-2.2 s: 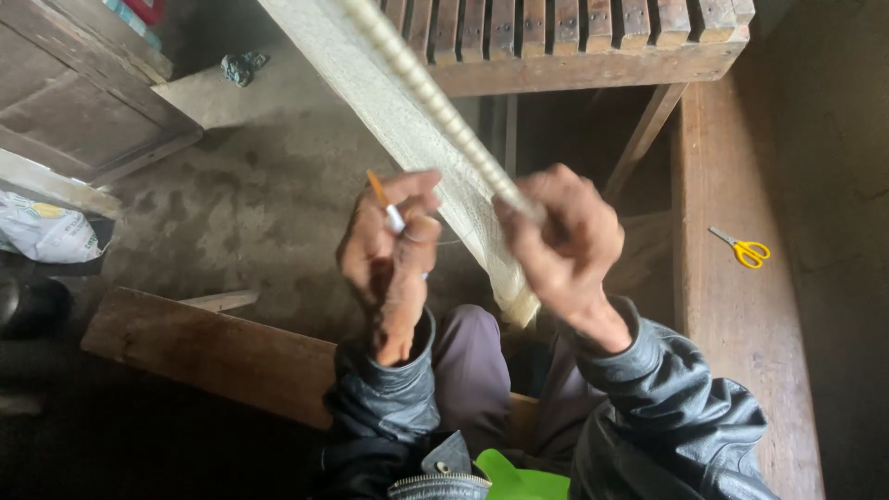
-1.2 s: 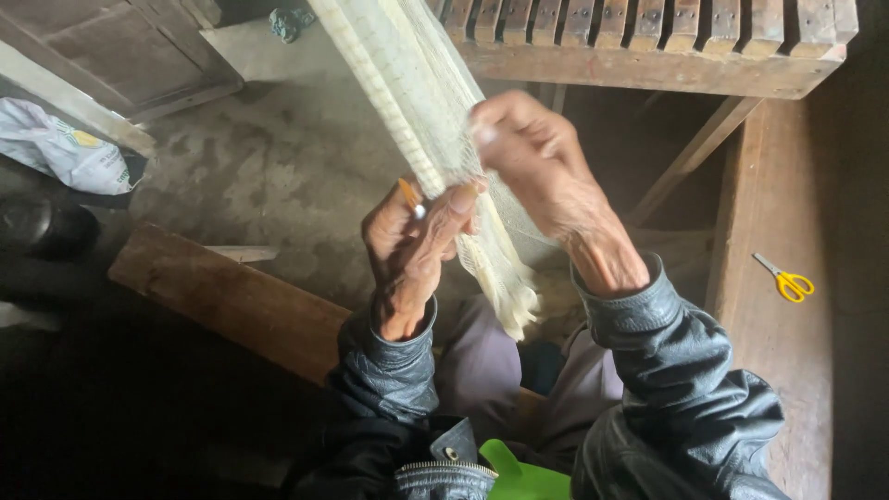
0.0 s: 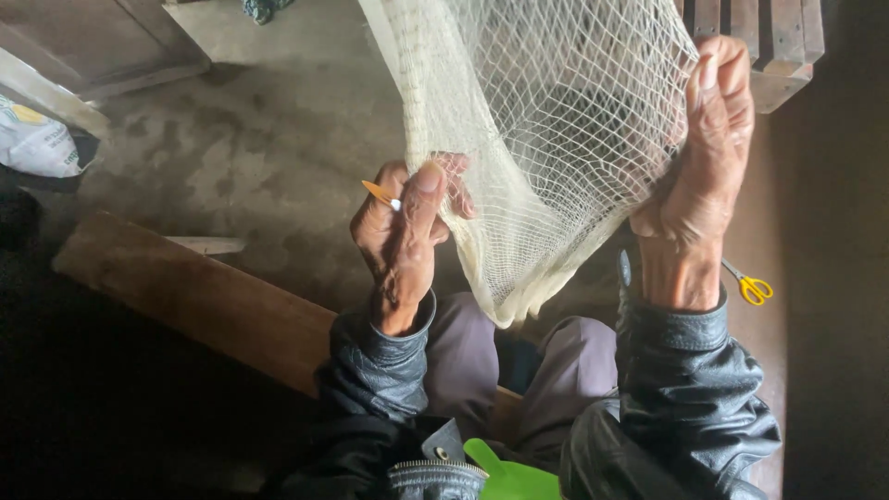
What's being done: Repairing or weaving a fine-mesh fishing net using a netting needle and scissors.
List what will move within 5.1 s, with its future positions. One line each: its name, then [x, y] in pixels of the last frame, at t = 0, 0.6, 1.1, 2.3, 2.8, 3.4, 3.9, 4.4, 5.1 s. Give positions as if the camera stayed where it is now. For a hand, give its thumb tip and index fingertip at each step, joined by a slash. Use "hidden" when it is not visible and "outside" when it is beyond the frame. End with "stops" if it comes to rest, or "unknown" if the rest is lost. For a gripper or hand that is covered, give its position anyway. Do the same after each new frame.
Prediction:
cream fine-mesh fishing net: [521, 139] [527, 142] [271, 231] [401, 170] [406, 167] [420, 150] [418, 138] [403, 150] [458, 141]
yellow-handled scissors: [747, 285] [747, 285] [747, 285] [729, 307] [475, 220] [457, 184] [452, 208] [430, 243] [385, 201]
orange netting needle wound with white thread: [386, 197] [418, 199] [102, 408] [371, 257] [393, 265] stops
left hand: [417, 192]/[409, 190] [447, 193]/[441, 206] [79, 353]/[97, 328] [364, 282]/[327, 185] [350, 301]/[406, 193] [456, 239]/[457, 201] [439, 255]/[450, 217] [440, 271]/[436, 245] [414, 245]/[396, 203]
right hand: [695, 79]/[697, 56] [648, 87]/[650, 93] [482, 129]/[485, 132] [743, 292]/[750, 297] [563, 200]/[550, 198] [492, 174]/[486, 169] [460, 202]/[454, 192] [431, 147]/[413, 137] [554, 81]/[554, 89]

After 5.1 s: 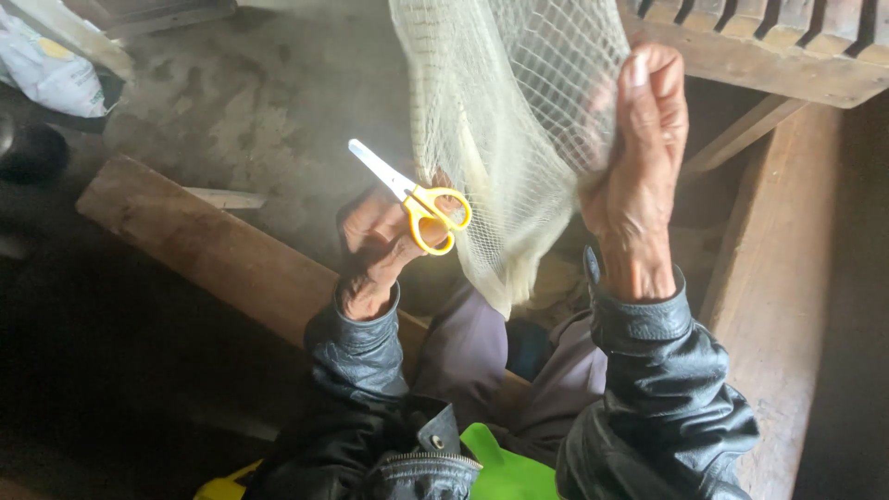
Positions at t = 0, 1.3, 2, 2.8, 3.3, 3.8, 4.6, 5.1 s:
cream fine-mesh fishing net: [503, 132] [605, 67] [608, 57] [593, 60] [590, 54] [582, 55] [578, 57] [598, 59]
yellow-handled scissors: [415, 201] [499, 180] [614, 218] [672, 253] [680, 254] [659, 193] [668, 179] [698, 154]
left hand: [439, 242]/[424, 194] [470, 211]/[479, 167] [546, 225]/[550, 205] [605, 268]/[638, 215] [602, 290]/[643, 228] [593, 235]/[626, 177] [591, 224]/[610, 164] [596, 176]/[604, 137]
right hand: [630, 72]/[627, 80] [762, 88]/[743, 91] [772, 86]/[745, 93] [746, 101]/[723, 105] [733, 110]/[712, 111] [720, 122]/[699, 128] [691, 138]/[668, 136] [710, 136]/[689, 136]

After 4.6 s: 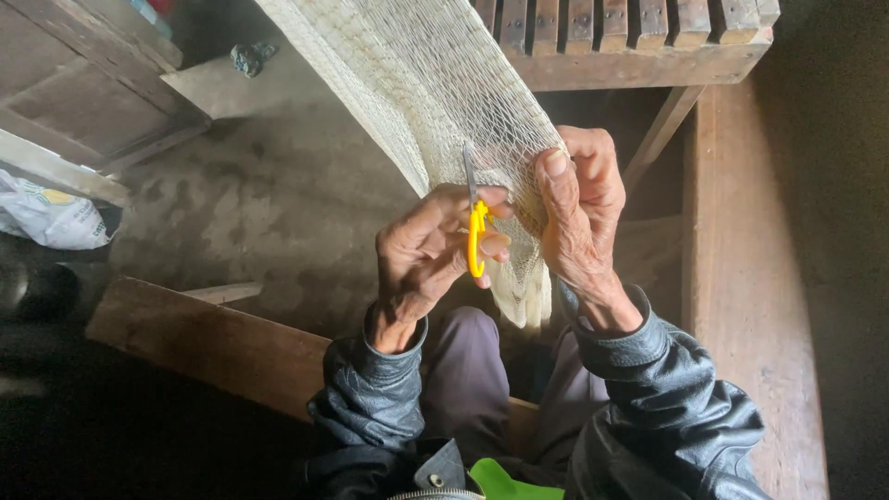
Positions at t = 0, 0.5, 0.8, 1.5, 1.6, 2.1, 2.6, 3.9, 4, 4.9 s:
cream fine-mesh fishing net: [444, 118] [447, 121] [450, 113] [444, 114] [445, 114] [447, 111] [448, 115] [466, 110] [467, 110] [457, 101]
yellow-handled scissors: [476, 215] [467, 197] [431, 177] [422, 171] [423, 171] [428, 165] [412, 153] [416, 152] [416, 152] [425, 139]
left hand: [489, 253]/[492, 198] [478, 211]/[469, 180] [430, 186]/[427, 152] [407, 166]/[422, 138] [406, 163]/[423, 138] [413, 167]/[426, 131] [443, 184]/[422, 149] [450, 171]/[425, 153] [448, 174]/[424, 149] [460, 163]/[434, 138]
right hand: [555, 160]/[544, 161] [553, 159]/[546, 160] [554, 159]/[543, 159] [552, 164]/[542, 160] [553, 163]/[544, 158] [557, 158]/[549, 174] [546, 161]/[530, 160] [570, 140]/[571, 131] [569, 140]/[568, 129] [557, 147]/[543, 161]

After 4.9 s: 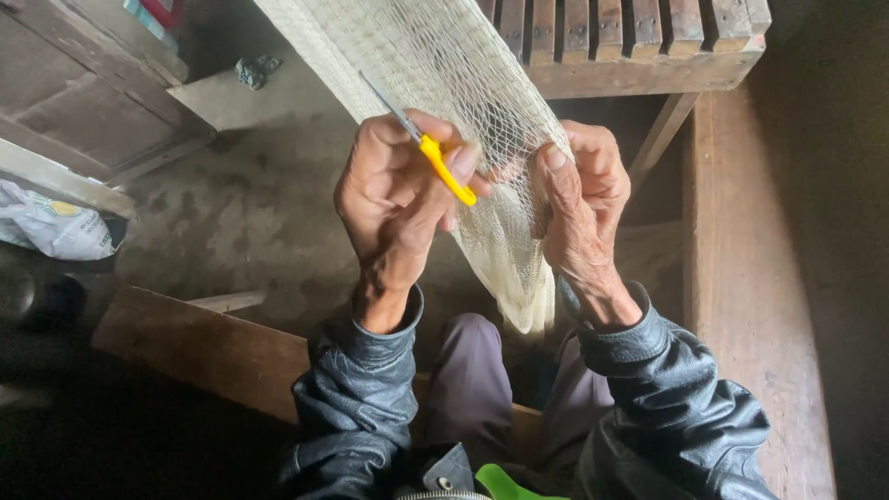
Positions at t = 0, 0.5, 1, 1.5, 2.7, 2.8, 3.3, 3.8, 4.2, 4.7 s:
cream fine-mesh fishing net: [456, 108] [459, 118] [458, 119] [458, 115] [441, 103] [437, 103] [437, 107] [437, 107] [434, 109] [427, 109]
yellow-handled scissors: [425, 144] [396, 167] [372, 174] [347, 180] [490, 237] [490, 232] [491, 227] [487, 225] [486, 224] [494, 249]
left hand: [459, 168]/[434, 143] [442, 184]/[420, 165] [425, 192]/[403, 164] [424, 180]/[400, 155] [494, 294]/[523, 240] [494, 289]/[522, 237] [491, 266]/[520, 222] [480, 263]/[510, 222] [486, 261]/[514, 218] [444, 268]/[516, 239]
right hand: [553, 152]/[541, 165] [563, 151]/[543, 156] [570, 146]/[554, 154] [578, 149]/[574, 145] [574, 136]/[567, 137] [571, 144]/[564, 146] [569, 151]/[561, 152] [569, 154]/[555, 154] [557, 158]/[550, 151] [559, 169]/[547, 191]

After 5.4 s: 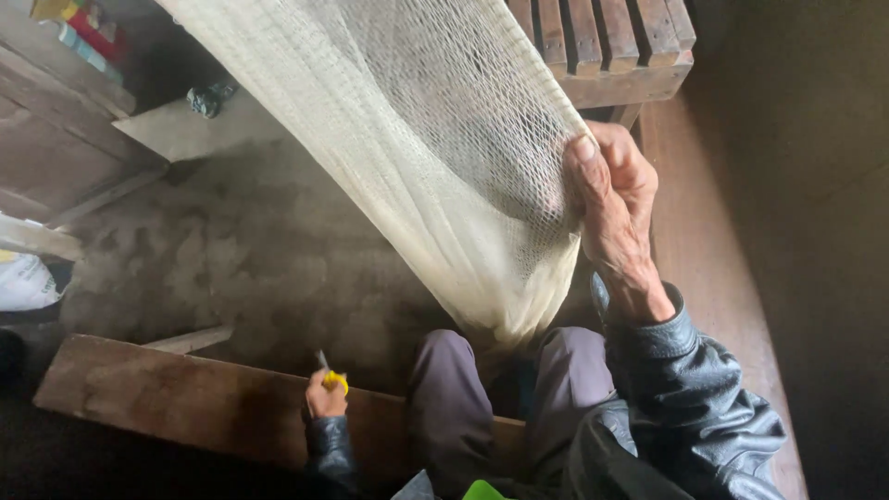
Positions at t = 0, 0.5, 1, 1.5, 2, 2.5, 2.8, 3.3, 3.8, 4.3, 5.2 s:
cream fine-mesh fishing net: [444, 153] [468, 183] [517, 190] [519, 197] [539, 197] [465, 200] [451, 196] [451, 190] [470, 200] [487, 199] [576, 189]
yellow-handled scissors: [332, 376] [319, 428] [320, 437] [316, 435] stops
left hand: [339, 372]/[327, 362] [326, 425]/[313, 419] [326, 437]/[317, 425] [331, 368]/[321, 361] [393, 209]/[392, 223] [332, 285]/[327, 280] [317, 293]/[322, 289] [329, 301]/[329, 293] [342, 299]/[355, 300] [343, 297]/[336, 291] [452, 273]/[459, 245]
right hand: [582, 151]/[569, 143] [629, 173]/[621, 166] [698, 175]/[681, 180] [708, 193]/[703, 184] [714, 191]/[728, 186] [625, 192]/[638, 194] [623, 144]/[636, 159] [637, 118]/[637, 124] [641, 188]/[659, 198] [674, 207]/[680, 215] [744, 215]/[743, 222]

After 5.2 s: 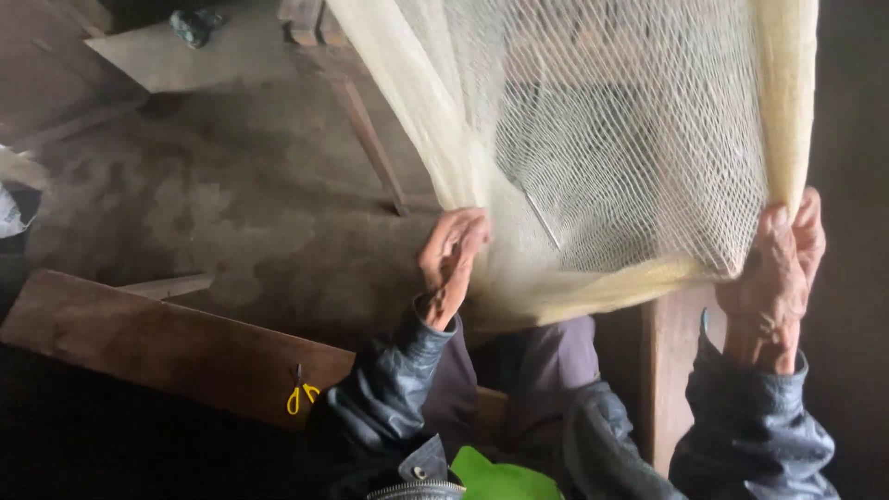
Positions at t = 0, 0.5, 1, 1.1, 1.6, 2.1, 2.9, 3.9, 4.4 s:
cream fine-mesh fishing net: [604, 167] [618, 191] [618, 187] [615, 184] [597, 199] [583, 148] [608, 167] [524, 154] [403, 177]
orange netting needle wound with white thread: [539, 217] [539, 217] [504, 242] [491, 257] [407, 228] [423, 248] [348, 200] [296, 220] [290, 282]
left hand: [467, 246]/[476, 216] [558, 213]/[557, 207] [518, 258]/[512, 242] [490, 286]/[494, 253] [413, 223]/[416, 229] [425, 270]/[411, 254] [371, 218]/[379, 207] [354, 192]/[344, 195] [343, 247]/[331, 246]
right hand: [783, 211]/[777, 218] [792, 227]/[788, 235] [825, 200]/[815, 177] [835, 194]/[802, 197] [792, 214]/[791, 213] [782, 169]/[773, 193] [810, 171]/[800, 191] [715, 151]/[699, 171] [541, 207]/[521, 148]

